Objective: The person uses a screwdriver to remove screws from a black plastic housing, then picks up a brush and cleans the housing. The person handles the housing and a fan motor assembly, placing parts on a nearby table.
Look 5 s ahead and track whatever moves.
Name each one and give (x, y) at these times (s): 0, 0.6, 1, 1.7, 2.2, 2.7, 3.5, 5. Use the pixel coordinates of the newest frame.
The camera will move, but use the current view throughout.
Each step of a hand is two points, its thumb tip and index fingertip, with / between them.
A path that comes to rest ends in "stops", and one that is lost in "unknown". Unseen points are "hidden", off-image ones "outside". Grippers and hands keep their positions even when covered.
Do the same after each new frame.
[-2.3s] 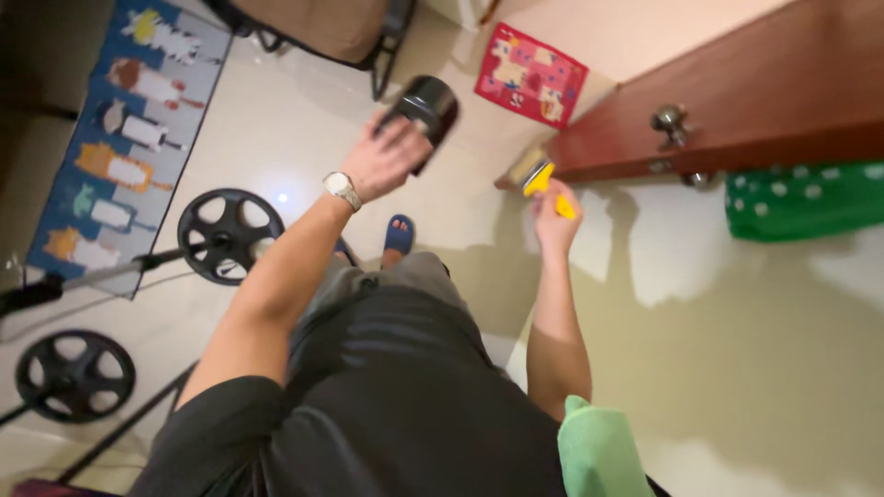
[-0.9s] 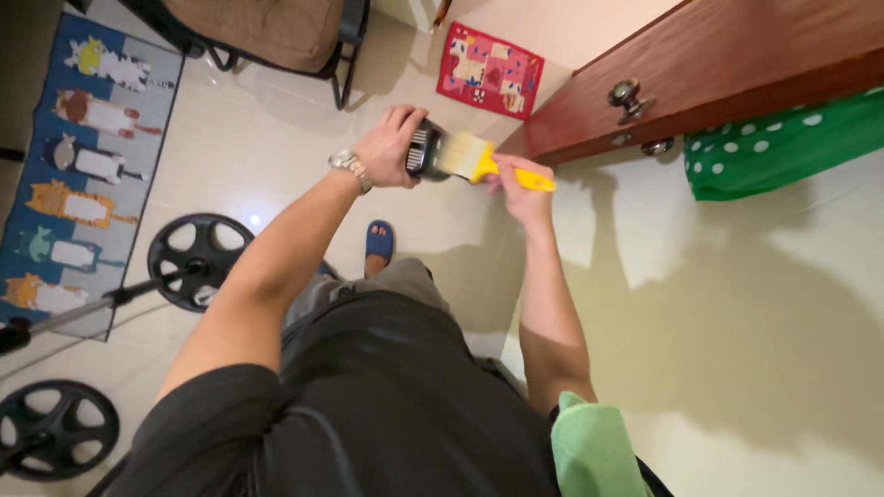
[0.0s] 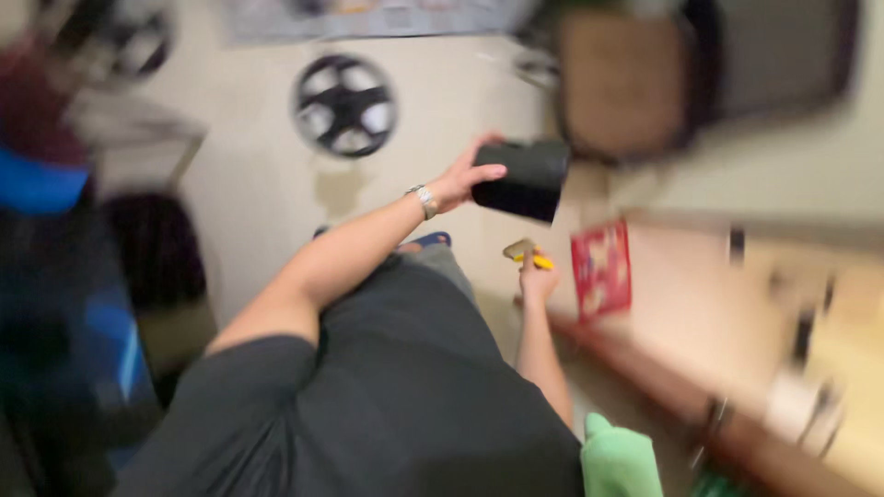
black plastic motor housing: (521, 179) (341, 264) (235, 324) (55, 338) (38, 334) (111, 406) stops
yellow-handled paintbrush: (528, 255) (479, 216) (413, 212) (322, 235) (298, 231) (293, 243) (196, 379) (205, 488)
left hand: (500, 179)/(492, 137) (342, 283)/(292, 271) (238, 360)/(166, 379) (33, 321)/(24, 351) (24, 331)/outside (132, 337)/(97, 392) (160, 419)/(162, 421) (191, 345)/(147, 326)
right hand: (526, 246)/(532, 247) (462, 217)/(460, 202) (385, 226)/(395, 211) (295, 258)/(300, 240) (273, 250)/(278, 238) (265, 264)/(269, 249) (169, 430)/(100, 445) (125, 293)/(108, 315)

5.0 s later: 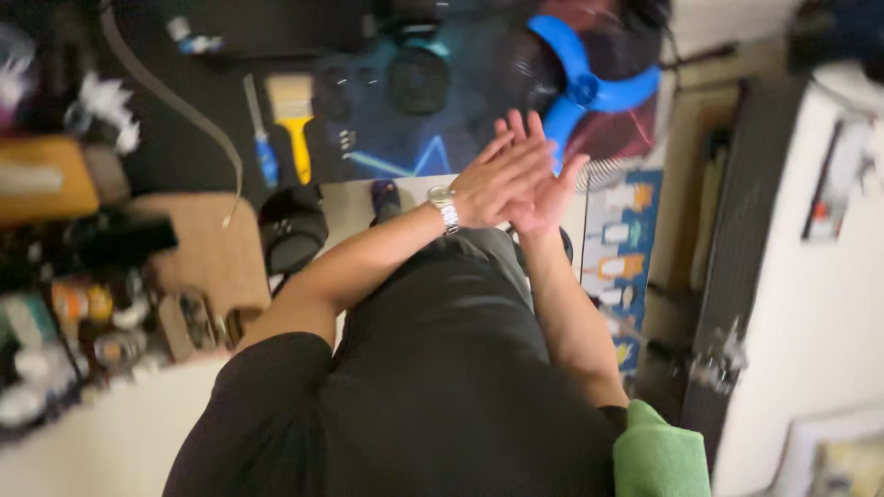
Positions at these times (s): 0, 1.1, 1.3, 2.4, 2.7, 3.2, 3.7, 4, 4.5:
metal fan motor on stand: (718, 359) (718, 359) (718, 359) (718, 359) (742, 309) (669, 269) (657, 253) (763, 420) (763, 420)
left hand: (519, 198)/(537, 161) (570, 297)/(561, 301) (526, 295)/(517, 278) (651, 233)/(631, 234) (661, 247)/(653, 249) (654, 247)/(643, 249) (636, 229)/(626, 237) (616, 226)/(614, 229) (541, 328)/(535, 308)
right hand: (590, 157)/(533, 118) (585, 312)/(593, 298) (519, 336)/(533, 324) (610, 323)/(608, 315) (623, 312)/(630, 305) (635, 298)/(644, 290) (647, 285)/(659, 279) (637, 296)/(656, 285) (594, 346)/(562, 334)

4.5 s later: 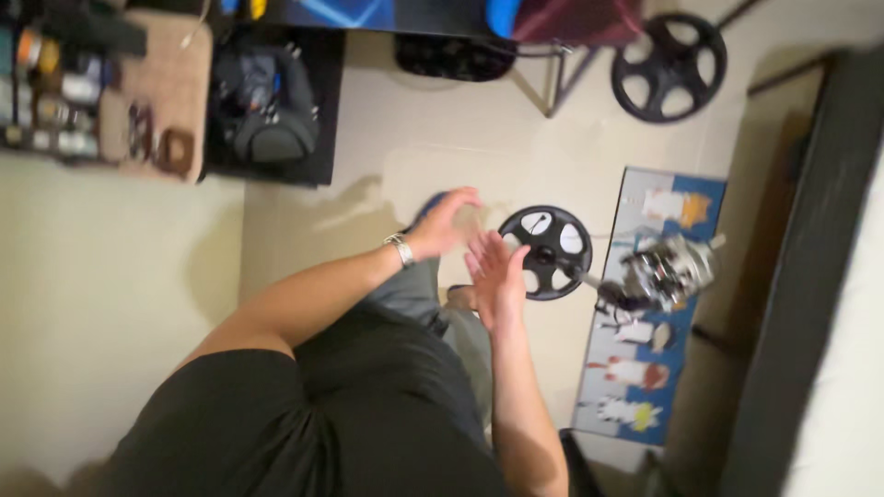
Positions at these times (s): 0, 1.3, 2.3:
yellow-handled paintbrush: (257, 8) (263, 12) (631, 387)
left hand: (473, 226)/(473, 202) (289, 45)/(275, 37) (523, 294)/(516, 302)
right hand: (524, 249)/(490, 232) (462, 217)/(455, 214) (623, 384)/(614, 372)

